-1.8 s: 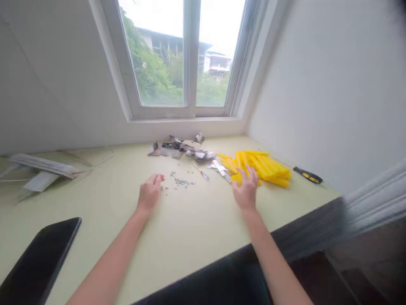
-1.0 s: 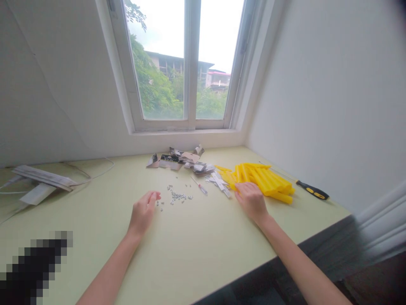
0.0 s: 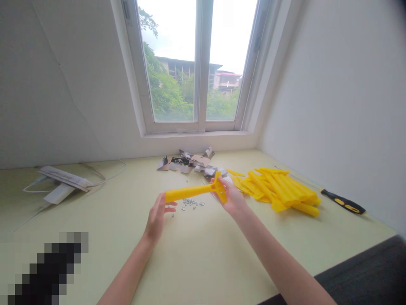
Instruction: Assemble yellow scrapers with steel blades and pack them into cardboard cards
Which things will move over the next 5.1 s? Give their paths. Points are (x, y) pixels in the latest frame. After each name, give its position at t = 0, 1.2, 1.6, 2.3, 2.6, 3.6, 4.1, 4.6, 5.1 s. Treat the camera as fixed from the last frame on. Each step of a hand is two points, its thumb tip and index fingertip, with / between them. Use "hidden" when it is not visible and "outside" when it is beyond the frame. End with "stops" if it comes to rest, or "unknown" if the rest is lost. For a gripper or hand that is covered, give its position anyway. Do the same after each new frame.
yellow plastic scraper handle: (195, 191) (177, 199) (177, 201) (178, 203) (177, 200) (164, 190) (155, 204) (150, 219) (146, 219)
small clear-handled screwdriver: (212, 192) (212, 192) (212, 192) (212, 192) (212, 192) (212, 192) (211, 192) (214, 189) (191, 190)
left hand: (165, 196)/(173, 192) (158, 198)/(167, 196) (160, 200)/(168, 198) (161, 201)/(168, 200) (159, 200)/(166, 200) (147, 195)/(151, 192) (155, 203)/(162, 194) (162, 200)/(160, 196) (155, 199)/(154, 190)
right hand: (219, 178)/(218, 178) (199, 186)/(196, 187) (200, 187)/(197, 188) (199, 190)/(198, 190) (198, 187)/(196, 189) (218, 180)/(215, 177) (214, 191)/(215, 196) (216, 189)/(217, 193) (195, 193)/(192, 197)

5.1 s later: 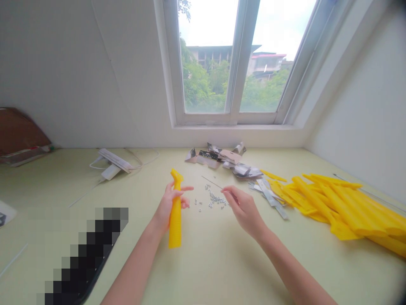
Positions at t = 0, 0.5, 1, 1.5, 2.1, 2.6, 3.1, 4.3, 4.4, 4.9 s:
yellow plastic scraper handle: (176, 209) (180, 215) (180, 215) (181, 215) (182, 221) (182, 220) (180, 220) (181, 221) stops
small clear-handled screwdriver: (221, 189) (220, 193) (220, 194) (220, 195) (221, 195) (222, 195) (221, 189) (210, 185) stops
left hand: (184, 192)/(184, 182) (190, 198)/(194, 196) (190, 200)/(195, 200) (191, 202)/(194, 199) (194, 210)/(198, 203) (194, 209)/(197, 204) (197, 201)/(195, 188) (200, 204)/(197, 189) (201, 204)/(198, 190) (204, 205)/(201, 189)
right hand: (227, 193)/(222, 197) (224, 197)/(219, 198) (224, 197)/(219, 198) (224, 197)/(220, 197) (225, 198)/(221, 197) (225, 198)/(222, 196) (219, 193)/(219, 199) (204, 190)/(204, 195) (205, 190)/(205, 196) (204, 189)/(209, 194)

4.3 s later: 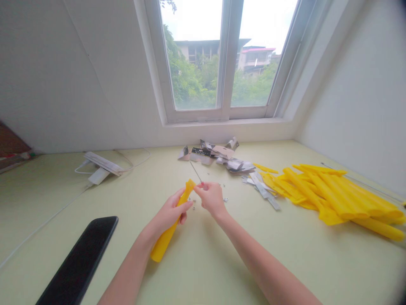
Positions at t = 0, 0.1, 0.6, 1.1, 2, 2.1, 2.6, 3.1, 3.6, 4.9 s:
yellow plastic scraper handle: (174, 221) (174, 221) (176, 222) (176, 224) (167, 215) stops
small clear-handled screwdriver: (202, 182) (202, 182) (203, 181) (207, 181) (210, 187) (210, 187) (209, 190) (213, 189) (213, 190) (209, 190)
left hand: (192, 202)/(190, 188) (193, 202)/(191, 188) (196, 203)/(194, 187) (195, 205)/(195, 188) (182, 193)/(181, 195) (182, 193)/(181, 195) (183, 195)/(183, 193) (187, 201)/(187, 191) (188, 201)/(188, 192) (185, 197)/(183, 197)
right hand: (196, 188)/(197, 193) (197, 188)/(197, 193) (197, 187)/(201, 192) (197, 188)/(205, 191) (213, 186)/(212, 195) (212, 186)/(211, 195) (209, 192)/(208, 196) (214, 189)/(214, 192) (215, 190)/(213, 193) (212, 192)/(211, 196)

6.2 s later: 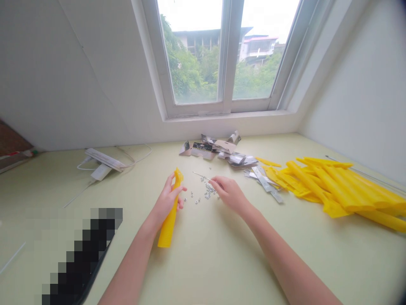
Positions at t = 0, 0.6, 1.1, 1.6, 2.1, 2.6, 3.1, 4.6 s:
small clear-handled screwdriver: (211, 180) (206, 182) (206, 181) (207, 182) (207, 182) (208, 185) (214, 185) (239, 179)
left hand: (184, 186)/(180, 173) (187, 186)/(185, 176) (186, 185)/(187, 174) (188, 185)/(184, 176) (187, 184)/(185, 177) (186, 185)/(187, 179) (186, 191)/(188, 184) (185, 189)/(187, 181)
right hand: (213, 181)/(211, 188) (209, 185)/(205, 188) (211, 183)/(207, 188) (211, 184)/(208, 190) (212, 183)/(209, 190) (212, 188)/(212, 191) (215, 187)/(215, 190) (241, 182)/(236, 181)

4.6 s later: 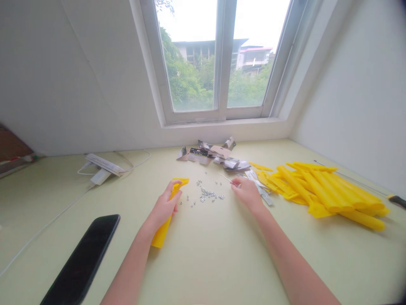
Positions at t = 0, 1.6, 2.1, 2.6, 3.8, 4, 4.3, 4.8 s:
yellow plastic scraper handle: (168, 213) (201, 226) (204, 231) (208, 226) (208, 233) (209, 232) (212, 235) (211, 235)
steel scraper blade: hidden hidden hidden hidden (245, 176) (229, 180) (206, 190) (204, 195)
left hand: (181, 192)/(183, 185) (203, 200)/(200, 187) (208, 207)/(204, 191) (204, 201)/(193, 182) (204, 198)/(182, 181) (205, 200)/(186, 184) (210, 204)/(209, 194) (208, 203)/(211, 196)

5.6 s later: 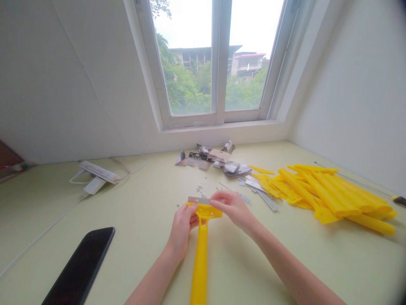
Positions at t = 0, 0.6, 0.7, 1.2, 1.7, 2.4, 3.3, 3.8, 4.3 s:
yellow plastic scraper handle: (202, 251) (201, 253) (202, 253) (204, 254) (206, 257) (208, 259) (205, 258) (203, 264) (194, 250)
steel scraper blade: (200, 201) (223, 183) (220, 186) (228, 190) (220, 209) (204, 206) (198, 202) stops
left hand: (196, 205)/(203, 205) (196, 204)/(202, 206) (197, 204)/(203, 207) (201, 206)/(207, 210) (206, 210)/(214, 213) (203, 208)/(210, 207) (193, 205)/(199, 203) (199, 207)/(210, 216) (196, 202)/(205, 215)
right hand: (211, 203)/(211, 207) (232, 184)/(223, 178) (232, 181)/(223, 180) (230, 183)/(228, 184) (216, 203)/(209, 194) (211, 207)/(205, 205) (209, 204)/(217, 210) (208, 206)/(218, 212) (208, 201)/(210, 213)

